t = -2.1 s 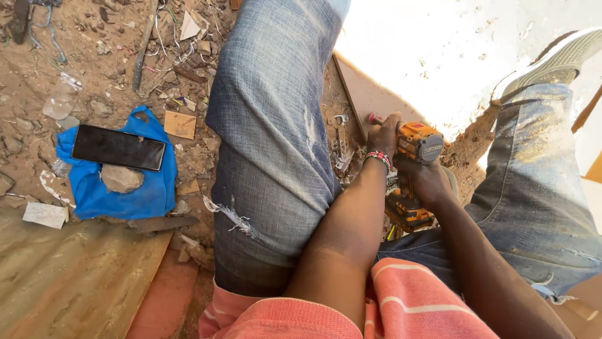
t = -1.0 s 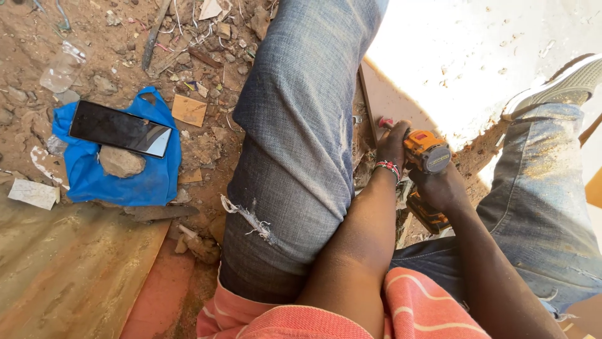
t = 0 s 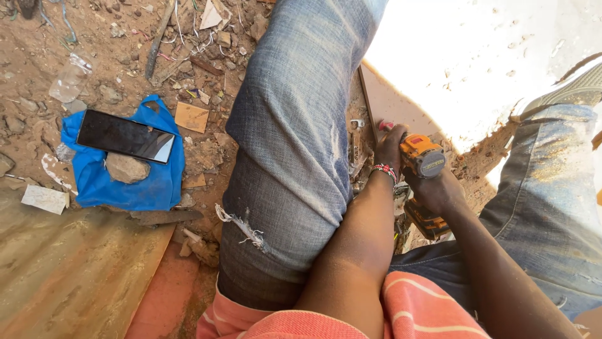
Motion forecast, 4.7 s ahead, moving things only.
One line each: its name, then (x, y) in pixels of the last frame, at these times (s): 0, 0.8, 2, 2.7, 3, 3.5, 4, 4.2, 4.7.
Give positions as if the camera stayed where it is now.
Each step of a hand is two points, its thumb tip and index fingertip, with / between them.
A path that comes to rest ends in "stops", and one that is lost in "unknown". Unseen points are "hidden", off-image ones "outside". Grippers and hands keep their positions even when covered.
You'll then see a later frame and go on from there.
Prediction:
orange and black cordless drill: (422, 169) hidden (400, 170) (400, 172) stops
left hand: (409, 128)/(409, 133) (435, 126)/(420, 128) (409, 141)/(412, 148) (410, 141)/(414, 150) (410, 140)/(413, 149) (410, 140)/(414, 148) (406, 137)/(411, 144) (408, 139)/(411, 147) (411, 141)/(411, 150)
right hand: (420, 185)/(416, 173) (395, 159)/(400, 160) (375, 162)/(373, 174) (377, 162)/(373, 171) (375, 163)/(373, 171) (379, 163)/(376, 172) (384, 164)/(376, 174) (385, 166)/(375, 174) (379, 164)/(371, 170)

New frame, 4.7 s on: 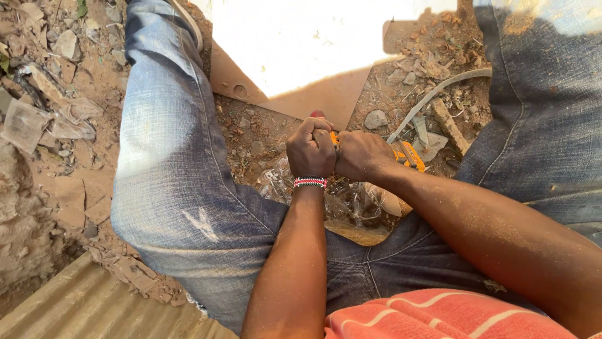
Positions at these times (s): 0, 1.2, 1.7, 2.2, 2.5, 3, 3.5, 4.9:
orange and black cordless drill: (362, 149) (359, 147) (362, 152) (360, 154) (360, 152) (363, 142) (361, 142) (351, 155)
left hand: (317, 133)/(328, 136) (314, 126)/(325, 130) (313, 135)/(325, 135) (321, 132)/(331, 135) (320, 127)/(331, 131) (313, 128)/(325, 130) (312, 129)/(325, 132) (320, 121)/(332, 128)
right hand: (334, 160)/(349, 159) (335, 151)/(351, 159) (333, 156)/(351, 160) (335, 162)/(352, 158) (333, 159)/(349, 162) (341, 151)/(356, 154) (338, 152)/(351, 157) (321, 158)/(335, 159)

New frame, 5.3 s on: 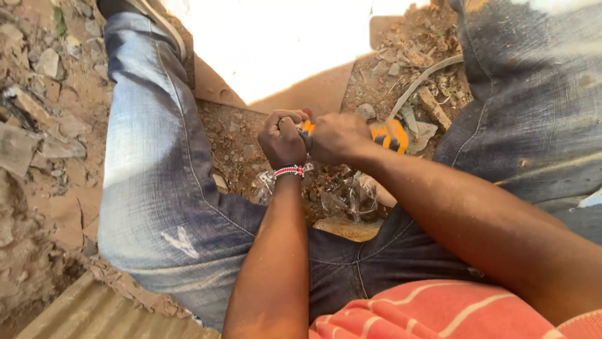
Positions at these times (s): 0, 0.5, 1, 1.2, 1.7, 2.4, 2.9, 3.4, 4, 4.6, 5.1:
orange and black cordless drill: (339, 136) (341, 148) (340, 148) (338, 147) (338, 153) (338, 156) (335, 154) (335, 155) (342, 148) (342, 148) (347, 153)
left hand: (291, 125)/(305, 126) (296, 128)/(311, 131) (296, 128)/(310, 130) (296, 125)/(310, 129) (292, 122)/(307, 128) (295, 121)/(308, 129) (297, 116)/(308, 123) (295, 120)/(309, 124) (292, 127)/(306, 129) (290, 131)/(303, 132) (307, 122)/(320, 129)
right hand: (319, 141)/(330, 146) (316, 156)/(333, 161) (319, 156)/(334, 159) (313, 153)/(330, 159) (311, 155)/(327, 159) (320, 157)/(327, 162) (319, 152)/(323, 157) (317, 158)/(320, 155) (315, 154)/(332, 160) (317, 159)/(333, 159) (316, 156)/(329, 166)

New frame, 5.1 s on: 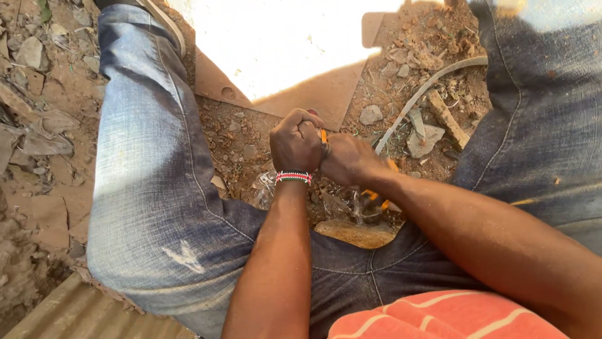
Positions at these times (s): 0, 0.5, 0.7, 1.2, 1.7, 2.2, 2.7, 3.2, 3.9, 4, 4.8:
orange and black cordless drill: (346, 156) (333, 158) (343, 196) outside outside hidden hidden hidden outside (413, 308) (188, 215)
square MDF board with two round holes: (286, 40) (286, 40) (286, 40) (282, 29) outside hidden hidden hidden hidden hidden hidden
left hand: (304, 124)/(317, 131) (261, 109)/(262, 98) (228, 104)/(227, 101) (255, 103)/(265, 94) (239, 55)/(248, 46) unknown
right hand: (313, 159)/(327, 169) (324, 164)/(339, 171) (335, 209)/(335, 190) (593, 222)/(568, 149) unknown

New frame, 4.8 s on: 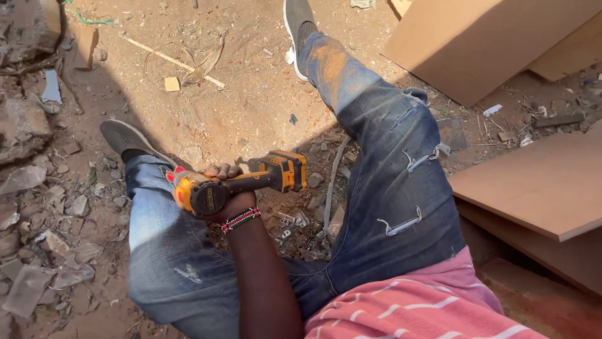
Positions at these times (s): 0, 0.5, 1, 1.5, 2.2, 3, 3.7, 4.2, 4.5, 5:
orange and black cordless drill: (230, 186) (185, 204) (156, 201) (179, 192) (270, 158) (303, 155) (288, 156) stops
plain square MDF board: hidden hidden (396, 39) (301, 107) (279, 117) stops
left hand: (173, 192)/(190, 175) (122, 211)/(147, 191) (81, 220)/(122, 201) (109, 203)/(145, 184) (207, 166)/(243, 155) (279, 167)/(288, 160) (269, 159)/(274, 155) stops

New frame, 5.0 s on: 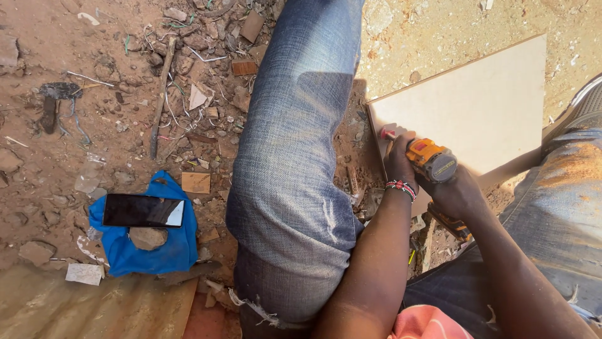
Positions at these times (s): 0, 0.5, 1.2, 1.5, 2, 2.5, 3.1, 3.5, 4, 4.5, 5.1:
orange and black cordless drill: (435, 170) (434, 170) (432, 171) (433, 170) (441, 167) (439, 165) (420, 153) (444, 148) (441, 146) (440, 152) (434, 155)
left hand: (413, 136)/(412, 135) (412, 136)/(410, 137) (411, 136)/(414, 133) (409, 132)/(411, 133) (408, 130)/(414, 130) (405, 132)/(415, 125) (352, 123)/(359, 140) (427, 114)/(424, 132) (425, 109)/(412, 122) (427, 113)/(416, 135) (407, 111)/(400, 120)
right hand: (417, 168)/(424, 174) (428, 189)/(425, 174) (412, 180)/(421, 169) (411, 172)/(423, 164) (432, 176)/(437, 162) (432, 176)/(438, 170) (418, 164)/(427, 162) (408, 148)/(423, 146) (403, 148)/(416, 154) (400, 151)/(409, 156) (404, 149)/(417, 167)

